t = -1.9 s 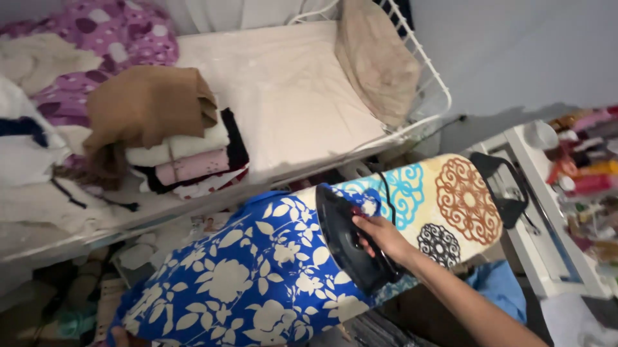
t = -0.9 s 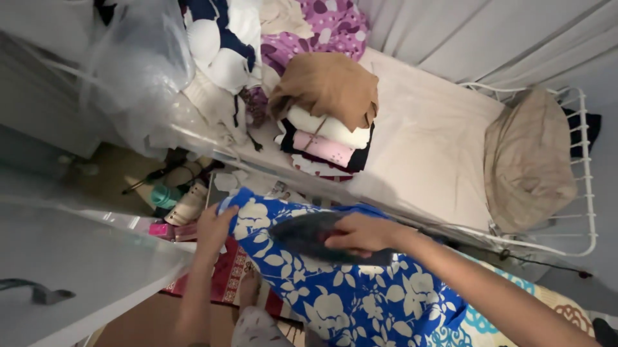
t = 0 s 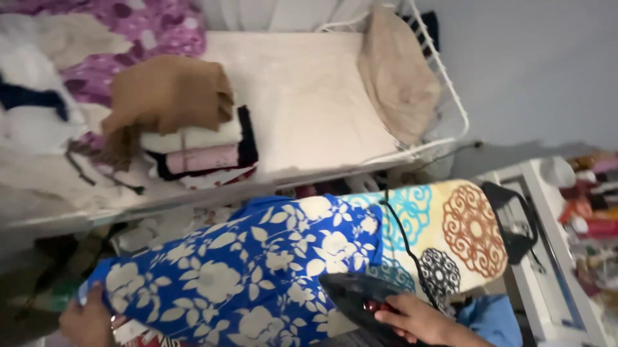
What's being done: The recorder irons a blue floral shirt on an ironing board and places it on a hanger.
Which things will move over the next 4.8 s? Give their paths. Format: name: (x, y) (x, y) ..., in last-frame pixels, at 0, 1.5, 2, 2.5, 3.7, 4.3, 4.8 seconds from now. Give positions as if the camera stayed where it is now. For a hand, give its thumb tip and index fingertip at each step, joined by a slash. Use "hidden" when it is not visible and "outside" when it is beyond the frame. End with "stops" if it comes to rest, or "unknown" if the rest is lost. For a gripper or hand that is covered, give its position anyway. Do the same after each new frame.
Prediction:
black clothes iron: (377, 307) hidden hidden outside stops
blue floral shirt: (246, 275) (287, 252) (307, 259) outside outside outside outside
black hanger with metal hook: hidden (240, 197) (261, 199) (313, 339) outside outside hidden
left hand: (98, 278)/(98, 286) (237, 204)/(239, 208) (267, 206)/(263, 214) outside/(302, 346) outside outside unknown

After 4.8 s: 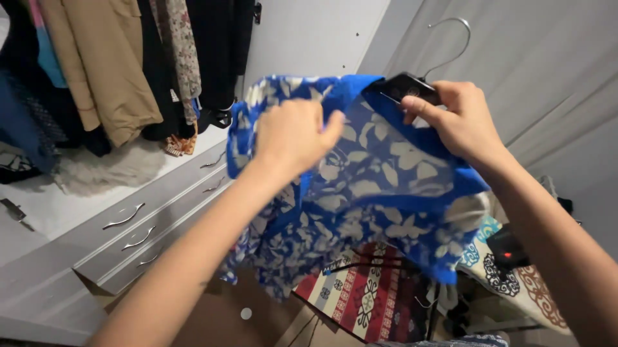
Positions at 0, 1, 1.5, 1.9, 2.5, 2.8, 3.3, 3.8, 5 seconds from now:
blue floral shirt: (352, 198) (368, 182) (373, 178) (376, 189) (383, 177) (369, 198) (335, 171) (359, 172) (412, 216)
black hanger with metal hook: (406, 90) (472, 59) (489, 52) (487, 60) (443, 56) (422, 95) (428, 86) (447, 62) (454, 180)
left hand: (338, 119)/(313, 129) (303, 87)/(303, 83) (296, 58)/(300, 48) (288, 107)/(283, 104) (433, 196)/(424, 154) (461, 187)/(457, 178) (404, 193)/(403, 204) (376, 207)/(367, 195) (420, 150)/(416, 148)
right hand: (407, 102)/(414, 117) (469, 74)/(481, 81) (489, 69)/(487, 79) (484, 75)/(484, 85) (443, 66)/(449, 79) (417, 101)/(430, 127) (418, 84)/(423, 112) (438, 61)/(440, 89) (490, 194)/(483, 192)

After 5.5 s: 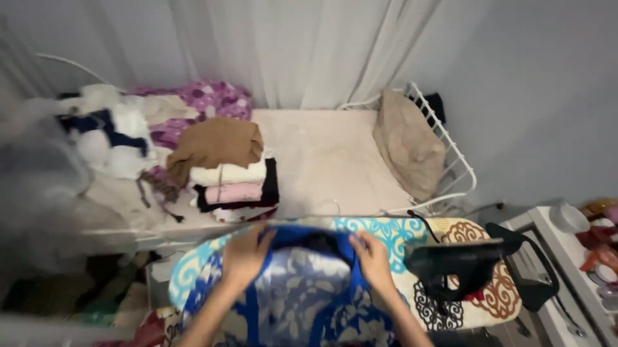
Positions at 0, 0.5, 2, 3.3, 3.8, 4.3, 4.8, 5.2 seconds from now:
black clothes iron: (454, 268) (454, 268) (454, 268) (464, 258) (352, 176) (302, 202) (297, 196) (279, 190)
blue floral shirt: (299, 294) hidden (300, 286) (299, 274) (282, 274) (259, 290) (271, 287) (264, 276)
black hanger with metal hook: (323, 243) hidden (311, 277) (321, 286) (323, 290) (317, 282) (312, 273) (312, 273)
left hand: (272, 233)/(267, 227) (281, 240)/(279, 231) (285, 236)/(280, 240) (321, 284)/(322, 278) (318, 294)/(322, 279) (308, 284)/(306, 273) (254, 259)/(246, 273) (244, 240)/(241, 248)
right hand: (353, 242)/(356, 240) (391, 336)/(395, 323) (326, 288)/(331, 275) (452, 311)/(471, 304) (379, 222)/(389, 216) (335, 242)/(349, 232) (330, 229)/(342, 234) (310, 231)/(324, 234)

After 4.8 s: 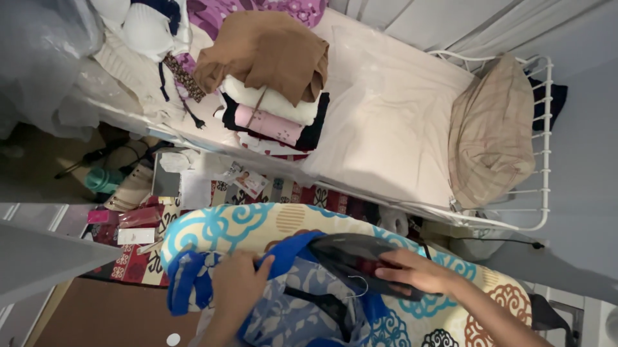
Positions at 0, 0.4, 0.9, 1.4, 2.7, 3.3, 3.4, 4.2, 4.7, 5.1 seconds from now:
black clothes iron: (367, 262) (347, 258) (347, 259) (396, 268) (442, 300) (439, 331) (433, 329) (437, 323) (487, 317) outside
blue floral shirt: (280, 299) (278, 304) (290, 308) (289, 304) (304, 305) (290, 302) (288, 308) (292, 307) (292, 309) (295, 316)
left hand: (272, 257)/(257, 264) (268, 245)/(261, 249) (265, 232)/(257, 234) (251, 228)/(248, 234) (255, 240)/(252, 229) (330, 317)/(329, 294) (322, 321)/(321, 298) (325, 318)/(324, 295) (279, 320)/(287, 304) (243, 301)/(241, 278)
right hand: (377, 271)/(388, 279) (353, 269)/(368, 278) (338, 264)/(364, 271) (398, 281)/(415, 287) (448, 304)/(442, 309) outside/(441, 339) outside/(436, 333) outside/(431, 342) (477, 336)/(478, 345) outside

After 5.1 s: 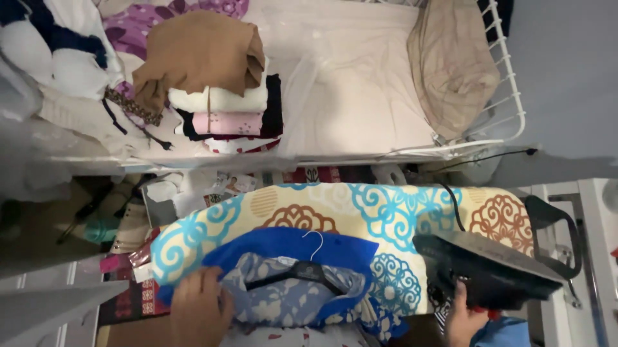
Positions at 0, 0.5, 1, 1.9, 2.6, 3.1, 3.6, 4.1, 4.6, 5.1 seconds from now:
black clothes iron: (486, 273) (495, 322) stops
blue floral shirt: (280, 287) (279, 287) (238, 336) outside hidden hidden hidden outside outside outside
black hanger with metal hook: (307, 270) (300, 269) (306, 311) outside hidden hidden hidden hidden hidden outside
left hand: (226, 289)/(217, 270) (224, 294)/(205, 299) outside/(203, 342) outside unknown
right hand: (459, 286)/(471, 283) (311, 293)/(324, 274) (308, 338)/(317, 318) unknown

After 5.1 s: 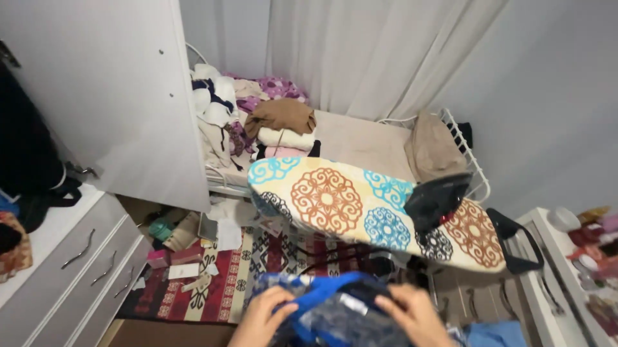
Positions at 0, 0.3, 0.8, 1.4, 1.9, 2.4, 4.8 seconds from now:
blue floral shirt: (328, 313) (330, 291) (329, 212) (331, 217) (332, 212) (336, 186) (327, 210)
black hanger with metal hook: (375, 290) (368, 266) (358, 194) (357, 190) (350, 218) (529, 134) (469, 199)
left hand: (295, 305)/(290, 302) (297, 271)/(295, 269) (305, 165)/(303, 164) (307, 188)/(303, 196) (301, 172)/(302, 173) (320, 128)/(319, 129) (293, 186)/(297, 174)
right hand: (379, 301)/(384, 298) (381, 277)/(382, 278) (359, 197)/(370, 211) (353, 210)/(363, 216) (368, 248)/(377, 245) (527, 179)/(498, 173) unknown

